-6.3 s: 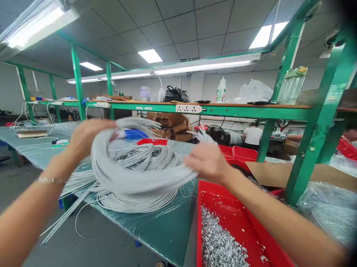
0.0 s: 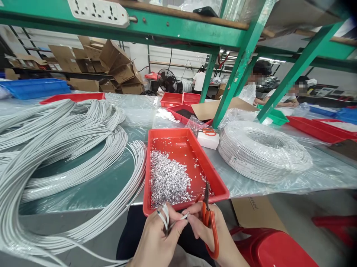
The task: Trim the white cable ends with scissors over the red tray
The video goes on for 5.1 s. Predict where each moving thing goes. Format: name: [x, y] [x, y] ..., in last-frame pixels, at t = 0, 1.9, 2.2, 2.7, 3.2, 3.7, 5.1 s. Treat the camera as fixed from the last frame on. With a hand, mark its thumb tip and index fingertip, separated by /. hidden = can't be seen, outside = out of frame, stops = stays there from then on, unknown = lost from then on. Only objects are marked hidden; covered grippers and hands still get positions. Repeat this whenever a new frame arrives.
orange-handled scissors: [209, 217] [207, 208] [209, 212] [202, 208] [215, 222] [227, 227] [205, 231]
small bunch of white cables: [167, 220] [171, 210] [171, 211] [170, 215] [177, 221] [184, 218] [171, 218]
left hand: [183, 216]/[181, 228] [186, 214]/[183, 221] [185, 217]/[184, 220] [185, 220]/[182, 226] [192, 227]/[188, 234] [197, 221]/[195, 237] [186, 216]/[184, 226]
right hand: [181, 218]/[183, 223] [186, 206]/[183, 212] [186, 210]/[181, 214] [190, 210]/[188, 222] [192, 220]/[191, 227] [201, 222]/[196, 226] [206, 265]/[200, 223]

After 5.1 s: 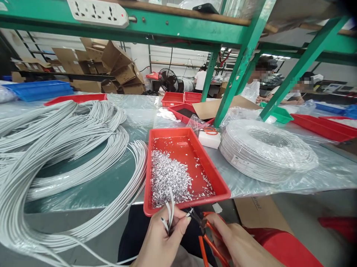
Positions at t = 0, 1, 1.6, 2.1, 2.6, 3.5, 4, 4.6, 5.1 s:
orange-handled scissors: [205, 231] [209, 219] [208, 220] [212, 216] [201, 234] [211, 215] [205, 217] [202, 187] [192, 216]
small bunch of white cables: [171, 217] [169, 216] [172, 214] [162, 214] [163, 217] [161, 214] [168, 217] [179, 217] [167, 213]
left hand: [186, 216]/[184, 226] [184, 218]/[184, 227] [183, 217]/[183, 226] [178, 213]/[179, 218] [179, 217]/[179, 225] [177, 215]/[179, 222] [179, 224]/[184, 234] [182, 224]/[195, 223] [174, 210]/[181, 217]
right hand: [206, 265]/[200, 223] [185, 219]/[189, 215] [181, 217]/[189, 219] [206, 238]/[199, 198] [211, 258]/[194, 219] [193, 217]/[192, 206] [178, 221]/[179, 224] [195, 188]/[189, 172] [198, 227]/[181, 196]

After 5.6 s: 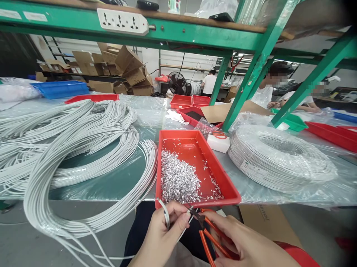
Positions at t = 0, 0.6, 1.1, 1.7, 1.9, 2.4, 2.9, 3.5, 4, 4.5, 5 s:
orange-handled scissors: [206, 230] [211, 237] [212, 218] [209, 209] [204, 208] [215, 220] [208, 215] [216, 213] [213, 209] [213, 214] [216, 212]
small bunch of white cables: [172, 220] [169, 220] [172, 224] [173, 220] [173, 219] [173, 220] [174, 221] [178, 218] [177, 214] [176, 214] [184, 226]
left hand: [188, 214]/[188, 221] [187, 218]/[186, 236] [189, 219]/[191, 237] [192, 215]/[188, 227] [193, 217]/[185, 227] [190, 218]/[188, 234] [192, 221]/[188, 241] [194, 218]/[192, 232] [194, 212]/[189, 222] [196, 214]/[189, 224] [202, 228]/[202, 241]
right hand: [215, 262]/[198, 223] [220, 251]/[203, 235] [192, 227]/[191, 227] [195, 207]/[198, 220] [193, 207]/[197, 223] [191, 220]/[187, 226] [194, 213]/[194, 229] [197, 213]/[196, 220] [191, 215]/[193, 211] [192, 214]/[190, 217] [193, 206]/[193, 213]

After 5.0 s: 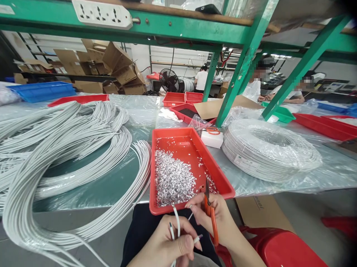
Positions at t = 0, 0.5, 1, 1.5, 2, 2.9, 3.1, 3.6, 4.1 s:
orange-handled scissors: [210, 210] [205, 187] [217, 209] [207, 230] [202, 232] [202, 232] [218, 213] [201, 231] [224, 217]
small bunch of white cables: [178, 228] [185, 223] [182, 221] [171, 220] [167, 227] [168, 224] [168, 221] stops
left hand: [196, 228]/[197, 240] [195, 238]/[197, 237] [186, 231]/[186, 229] [184, 219]/[184, 217] [182, 221]/[185, 224] [182, 220]/[187, 222] [179, 216]/[184, 219] [182, 214]/[187, 221] [179, 209]/[184, 217]
right hand: [187, 206]/[187, 213] [201, 187]/[195, 172] [210, 219]/[203, 193] [216, 263]/[198, 210] [212, 257]/[193, 213] [214, 259]/[193, 214] [214, 235]/[204, 193] [217, 262]/[193, 218] [216, 219]/[211, 187]

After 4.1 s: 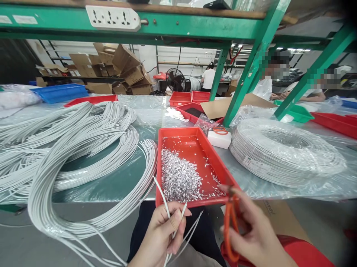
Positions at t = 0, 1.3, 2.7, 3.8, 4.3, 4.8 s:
orange-handled scissors: [230, 219] [227, 223] [210, 229] [212, 208] [214, 221] [220, 222]
small bunch of white cables: [173, 217] [183, 215] [187, 222] [196, 223] [197, 217] [200, 218]
left hand: [185, 207]/[189, 216] [185, 206]/[195, 197] [188, 216]/[190, 219] [195, 217]/[195, 231] unknown
right hand: [222, 220]/[217, 188] [223, 226]/[211, 211] [220, 247]/[200, 218] [202, 206]/[205, 220] [193, 217]/[196, 220] [198, 212]/[196, 214]

